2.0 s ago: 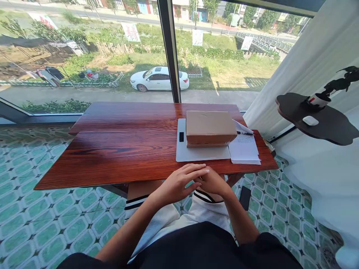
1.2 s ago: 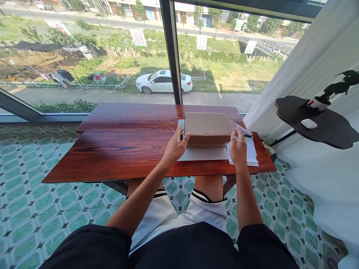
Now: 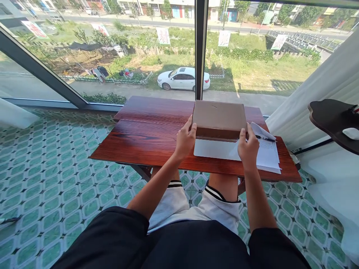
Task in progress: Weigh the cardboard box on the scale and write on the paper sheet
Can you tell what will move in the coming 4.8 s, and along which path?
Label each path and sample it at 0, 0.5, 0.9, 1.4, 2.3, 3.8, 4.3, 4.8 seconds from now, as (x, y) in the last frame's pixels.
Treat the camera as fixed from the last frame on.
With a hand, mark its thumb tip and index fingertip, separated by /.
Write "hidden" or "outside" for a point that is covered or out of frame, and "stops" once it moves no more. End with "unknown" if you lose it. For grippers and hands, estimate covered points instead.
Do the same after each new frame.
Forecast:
brown cardboard box: (219, 120) (190, 118) (176, 122) (171, 126) (172, 129) stops
black pen: (265, 138) (265, 138) (265, 138) (265, 138) (265, 138) (265, 138) (293, 149) (292, 148)
left hand: (194, 124)/(193, 115) (163, 123)/(163, 114) (147, 128)/(148, 118) (142, 132)/(145, 123) unknown
right hand: (243, 130)/(246, 123) (213, 125)/(216, 118) (198, 128)/(198, 121) (192, 131)/(194, 125) (196, 135)/(198, 126) (267, 142)/(267, 141) (286, 142)/(287, 146) (280, 143)/(279, 150)

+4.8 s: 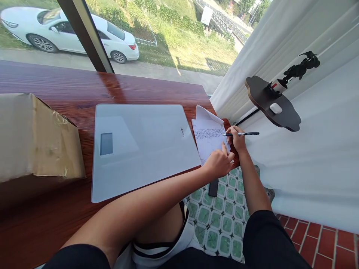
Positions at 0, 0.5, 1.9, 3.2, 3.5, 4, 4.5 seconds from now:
black pen: (242, 134) (242, 133) (241, 133) (241, 133) (241, 133) (228, 134) (217, 125)
right hand: (229, 128)/(229, 135) (226, 130)/(228, 136) (224, 129)/(227, 136) (226, 129)/(228, 135) (226, 128)/(228, 135) (225, 128)/(227, 123) (227, 127)/(223, 122)

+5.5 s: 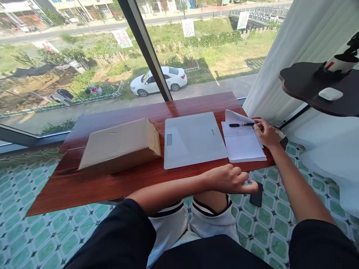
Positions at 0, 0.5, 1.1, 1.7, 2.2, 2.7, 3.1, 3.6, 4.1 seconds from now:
brown cardboard box: (121, 146) (121, 146) (121, 146) (121, 146) (121, 146) (124, 146) (122, 146) (118, 144) (121, 138)
left hand: (238, 180)/(249, 185) (167, 174)/(169, 175) (136, 174)/(137, 176) (104, 182)/(95, 183) (87, 172)/(74, 164) (90, 169)/(91, 157) (94, 167)/(89, 156) (83, 165)/(76, 154) (82, 160)/(74, 145)
right hand: (255, 126)/(254, 121) (257, 125)/(256, 122) (259, 125)/(259, 123) (202, 131)/(203, 124) (150, 151)/(160, 139) (146, 155)/(155, 141) (142, 157)/(151, 139) (141, 157)/(151, 136) (149, 153)/(158, 133)

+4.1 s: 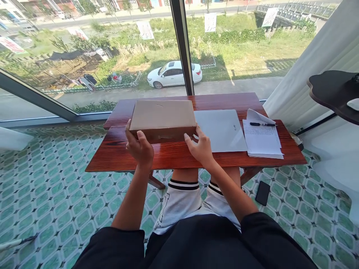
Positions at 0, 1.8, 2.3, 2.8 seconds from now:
brown cardboard box: (163, 120) (224, 117) stops
left hand: (139, 132)/(132, 120) (205, 128)/(199, 115) (204, 130)/(199, 118) (202, 132)/(197, 118)

